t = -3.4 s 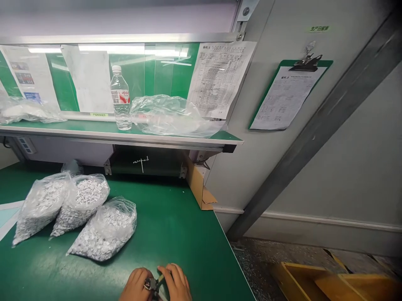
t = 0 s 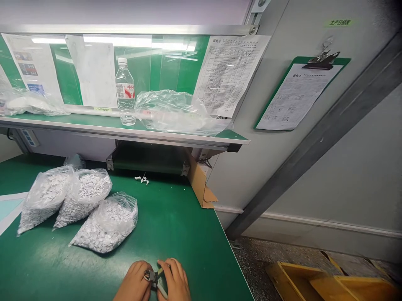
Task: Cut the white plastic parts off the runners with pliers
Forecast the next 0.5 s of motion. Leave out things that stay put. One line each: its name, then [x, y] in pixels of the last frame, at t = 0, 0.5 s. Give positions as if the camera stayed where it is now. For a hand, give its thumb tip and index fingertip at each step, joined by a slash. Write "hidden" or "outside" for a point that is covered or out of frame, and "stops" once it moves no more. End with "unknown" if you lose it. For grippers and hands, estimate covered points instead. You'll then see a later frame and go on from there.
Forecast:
left hand: [143, 284]/[152, 278] [151, 241]/[157, 236]

